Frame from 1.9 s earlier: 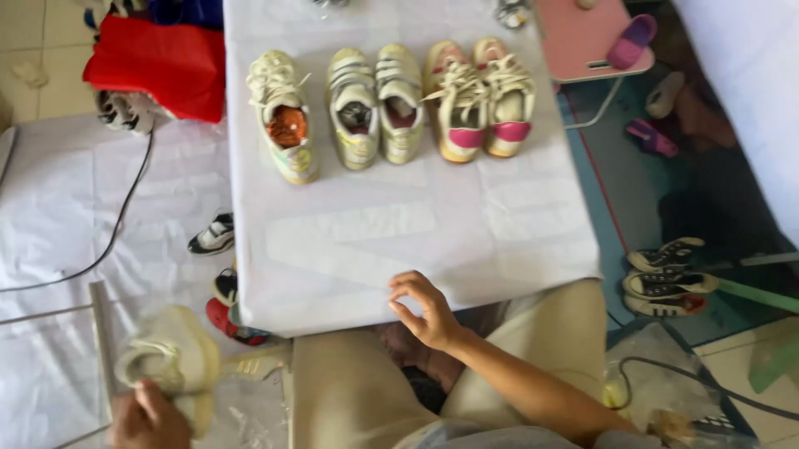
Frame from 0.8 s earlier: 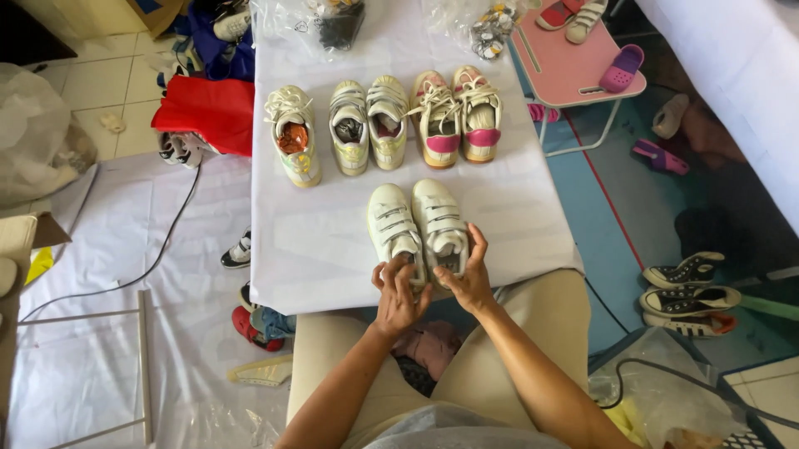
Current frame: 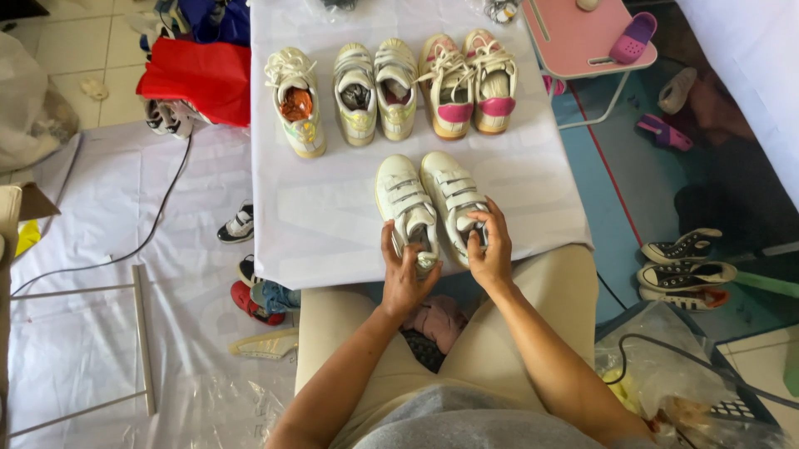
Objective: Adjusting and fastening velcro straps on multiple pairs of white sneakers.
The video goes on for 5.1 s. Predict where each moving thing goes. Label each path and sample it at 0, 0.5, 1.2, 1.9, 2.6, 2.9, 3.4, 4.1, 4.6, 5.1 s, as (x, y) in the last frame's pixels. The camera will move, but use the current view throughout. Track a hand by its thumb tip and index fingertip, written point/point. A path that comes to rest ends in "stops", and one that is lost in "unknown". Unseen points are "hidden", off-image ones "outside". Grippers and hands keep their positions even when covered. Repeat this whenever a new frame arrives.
white sneaker with velcro straps: (407, 210) (406, 211) (427, 214) (436, 225) (434, 229) stops
white sneaker with velcro straps: (456, 205) (454, 204) (504, 179) (499, 186) stops
left hand: (441, 261)/(421, 251) (442, 262)/(417, 248) (452, 272)/(429, 259) (463, 290)/(435, 262) (461, 291)/(435, 268) (428, 263)/(417, 226) (443, 263)/(435, 214) stops
right hand: (471, 233)/(468, 216) (450, 262)/(470, 237) (490, 220)/(512, 205) (422, 237)/(432, 227) (427, 238)/(429, 229) (430, 237)/(432, 232) (429, 238)/(437, 234) (432, 231)/(442, 230) (447, 223)/(452, 230) (421, 239)/(434, 224)

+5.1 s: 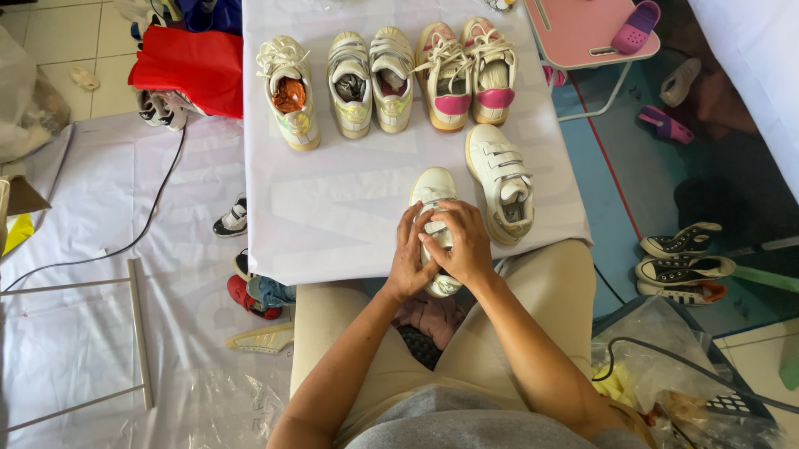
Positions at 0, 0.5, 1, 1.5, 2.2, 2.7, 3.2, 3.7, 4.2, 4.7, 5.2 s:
right hand: (420, 235)/(433, 220) (442, 217)/(440, 216) (459, 206)/(446, 209) (448, 207)/(447, 191) (433, 222)/(433, 206) (432, 226)/(436, 215) (431, 225)/(431, 212) (430, 221)/(432, 219) (431, 228)/(433, 226) (441, 230)/(440, 221) (438, 228)/(434, 221)

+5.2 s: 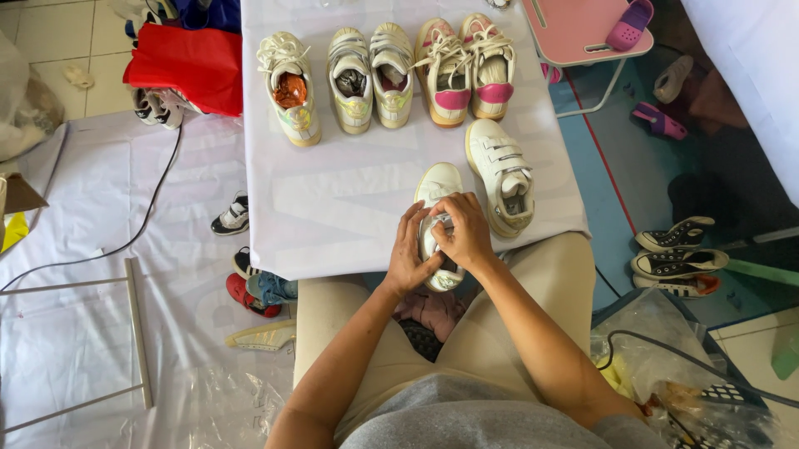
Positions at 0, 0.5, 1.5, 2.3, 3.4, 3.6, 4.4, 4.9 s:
right hand: (437, 224)/(434, 217) (441, 223)/(443, 220) (441, 222)/(433, 216) (438, 212)/(449, 198) (433, 213)/(443, 206) (436, 214)/(444, 206) (432, 218)/(431, 210) (434, 220)/(438, 210)

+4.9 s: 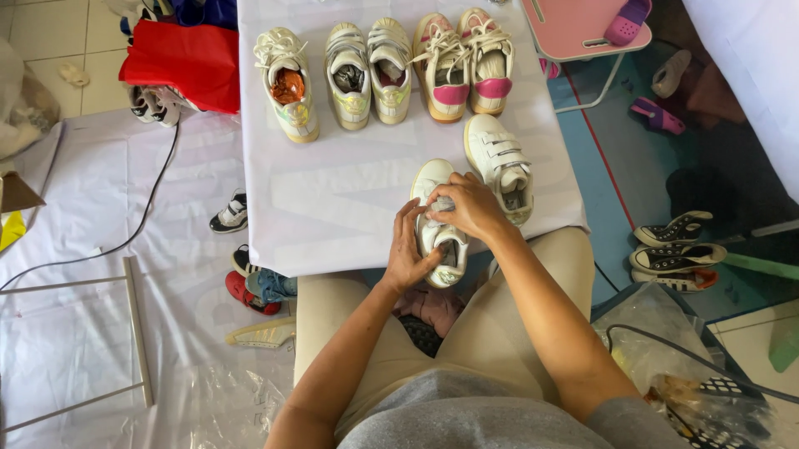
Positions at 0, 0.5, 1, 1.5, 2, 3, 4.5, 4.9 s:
white sneaker with velcro straps: (438, 222) (436, 223) (435, 222) (435, 224) (436, 224) (436, 224) (424, 233) (424, 238)
left hand: (443, 251)/(427, 209) (442, 252)/(425, 206) (441, 253)/(424, 205) (443, 254)/(424, 204) (443, 254)/(425, 208) (439, 253)/(421, 209) (421, 219)/(412, 189) (419, 221)/(409, 193)
right hand: (432, 217)/(436, 206) (424, 205)/(436, 199) (423, 203)/(425, 207) (424, 205)/(426, 210) (428, 206)/(437, 210) (478, 191)/(465, 192) (430, 212)/(426, 188) (406, 213)/(414, 200)

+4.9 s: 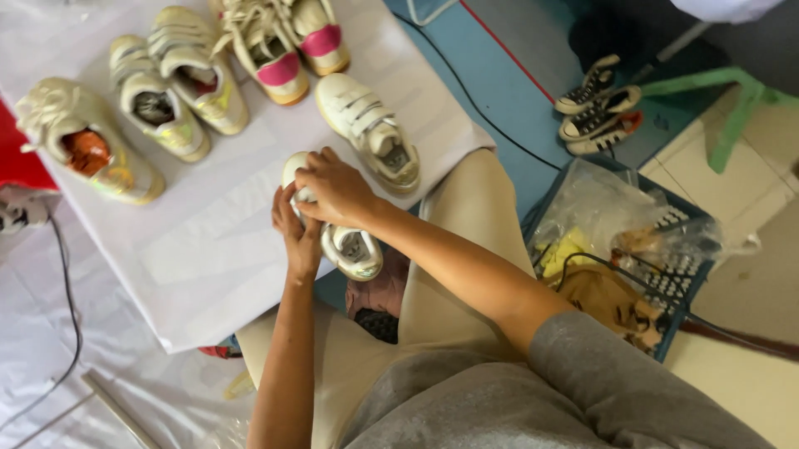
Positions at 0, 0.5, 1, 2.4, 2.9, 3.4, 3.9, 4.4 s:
white sneaker with velcro straps: (335, 222) (330, 224) (326, 225) (307, 231) (297, 231) (300, 228) (302, 222) (290, 230)
left hand: (321, 207)/(297, 183) (316, 211)/(290, 188) (308, 215)/(285, 196) (312, 203)/(299, 186) (292, 187)/(286, 172) (291, 186)/(278, 181) (262, 190)/(267, 177) (267, 188)/(263, 180)
right hand: (302, 206)/(303, 189) (297, 208)/(303, 195) (289, 215)/(295, 202) (261, 169)/(261, 170) (261, 178)/(260, 152) (277, 174)/(279, 156) (287, 168)/(294, 150) (252, 192)/(263, 156)

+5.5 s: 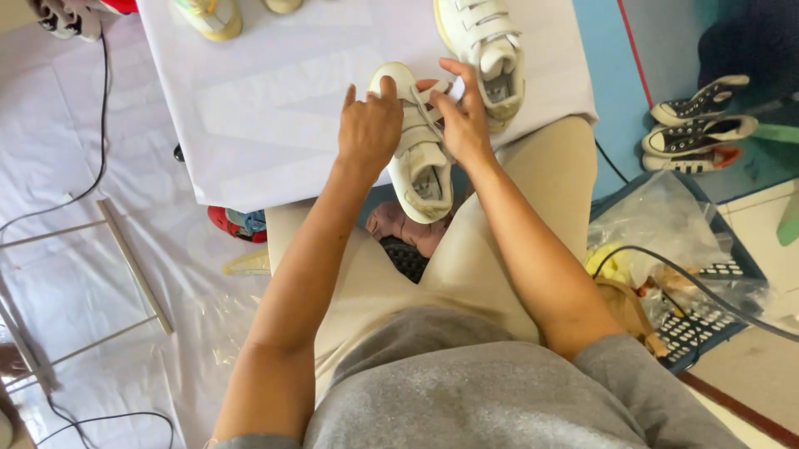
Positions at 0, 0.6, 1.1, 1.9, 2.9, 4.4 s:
left hand: (397, 101)/(380, 89) (392, 114)/(386, 104) (376, 120)/(376, 110) (391, 106)/(383, 92) (404, 124)/(395, 106) (402, 130)/(390, 115)
right hand: (434, 99)/(441, 63) (425, 102)/(428, 75) (424, 117)/(429, 96) (420, 136)/(436, 85) (421, 144)/(415, 93) (416, 149)/(415, 93)

